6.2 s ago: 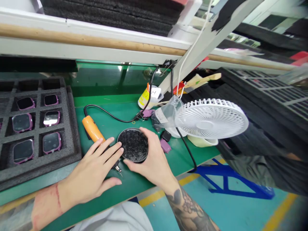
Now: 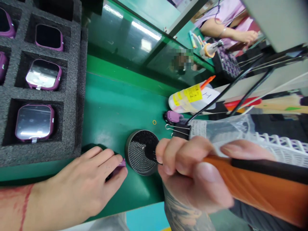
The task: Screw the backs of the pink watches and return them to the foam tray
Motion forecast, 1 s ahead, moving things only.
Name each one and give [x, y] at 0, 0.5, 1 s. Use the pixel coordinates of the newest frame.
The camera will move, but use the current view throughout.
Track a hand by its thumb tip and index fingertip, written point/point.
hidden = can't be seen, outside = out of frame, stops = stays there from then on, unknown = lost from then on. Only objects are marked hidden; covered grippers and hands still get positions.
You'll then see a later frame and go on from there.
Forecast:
orange electric screwdriver: [241, 180] [218, 191] [200, 199]
pink smartwatch: [118, 167] [120, 171] [120, 173]

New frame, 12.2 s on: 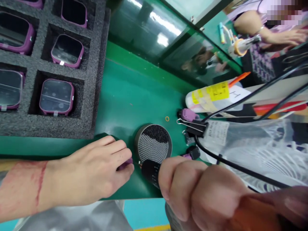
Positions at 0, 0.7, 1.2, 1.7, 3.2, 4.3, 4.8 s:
orange electric screwdriver: hidden hidden [282, 198] [277, 187] [228, 207] [248, 215] hidden
left hand: [123, 170]/[131, 167] [124, 169]/[119, 173] [118, 175]/[118, 179] [120, 168]/[131, 164] [121, 169]/[125, 169] [124, 171]/[131, 166] [125, 168]/[126, 169]

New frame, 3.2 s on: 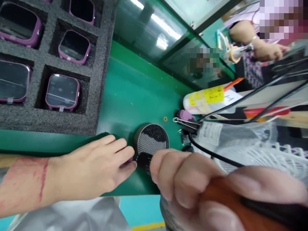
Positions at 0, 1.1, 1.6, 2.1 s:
orange electric screwdriver: [226, 198] [244, 204] hidden hidden
right hand: [214, 200]/[250, 188] outside/[238, 177] unknown

